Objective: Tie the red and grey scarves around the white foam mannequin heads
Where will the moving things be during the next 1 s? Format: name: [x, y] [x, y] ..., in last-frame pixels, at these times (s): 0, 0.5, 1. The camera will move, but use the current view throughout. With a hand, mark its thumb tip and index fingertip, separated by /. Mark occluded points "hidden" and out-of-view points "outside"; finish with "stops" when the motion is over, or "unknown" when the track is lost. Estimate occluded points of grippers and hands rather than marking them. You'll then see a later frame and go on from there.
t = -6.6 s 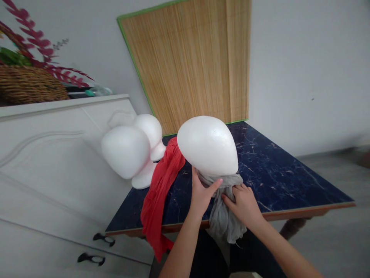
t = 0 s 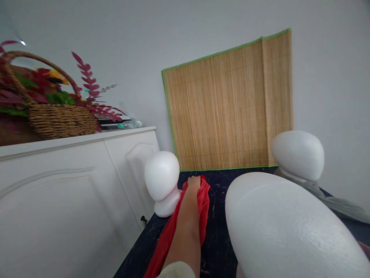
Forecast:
coral red scarf: [199, 202] [180, 228] outside
left hand: [205, 183]/[202, 179] [197, 163]/[192, 164] [137, 177]/[146, 221]

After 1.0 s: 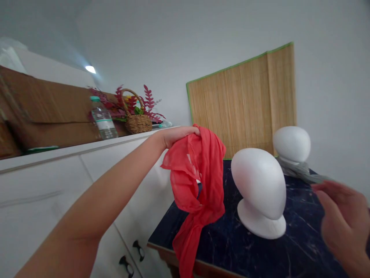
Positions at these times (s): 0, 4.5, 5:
coral red scarf: [198, 178] [260, 234] [258, 235]
left hand: [203, 137]/[204, 150] [271, 230]/[275, 230] [260, 227]/[261, 227]

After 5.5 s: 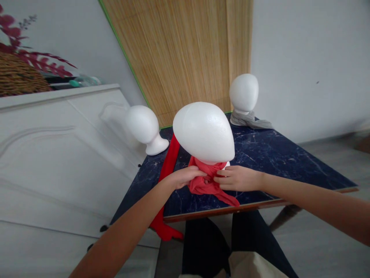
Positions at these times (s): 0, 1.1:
left hand: [211, 176]/[208, 179] [214, 210]/[219, 229]
right hand: [221, 186]/[221, 185] [215, 182]/[211, 181]

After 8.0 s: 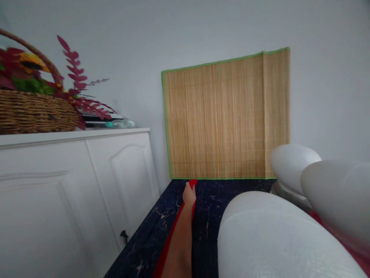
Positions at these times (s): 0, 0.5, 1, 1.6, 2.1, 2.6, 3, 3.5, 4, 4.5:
dark red scarf: [171, 236] [155, 260] hidden hidden hidden [198, 259] outside hidden hidden hidden
left hand: [194, 185]/[191, 184] [172, 143]/[172, 143] unknown

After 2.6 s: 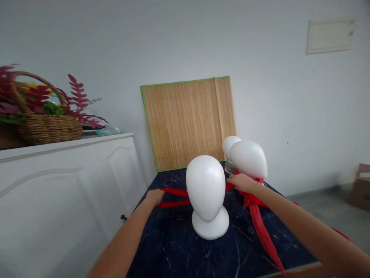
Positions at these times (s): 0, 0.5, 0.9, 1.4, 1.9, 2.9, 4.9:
dark red scarf: [179, 195] [235, 205] [207, 236] [213, 235] [214, 238] [215, 248] hidden
left hand: [170, 199]/[168, 198] [178, 249]/[182, 247] [212, 241]/[214, 229] [211, 230]/[214, 221] [200, 242]/[199, 248] unknown
right hand: [235, 183]/[230, 183] [241, 213]/[246, 213] [210, 230]/[208, 228] [211, 233]/[216, 223] [228, 211]/[223, 209] [226, 213]/[222, 209] unknown

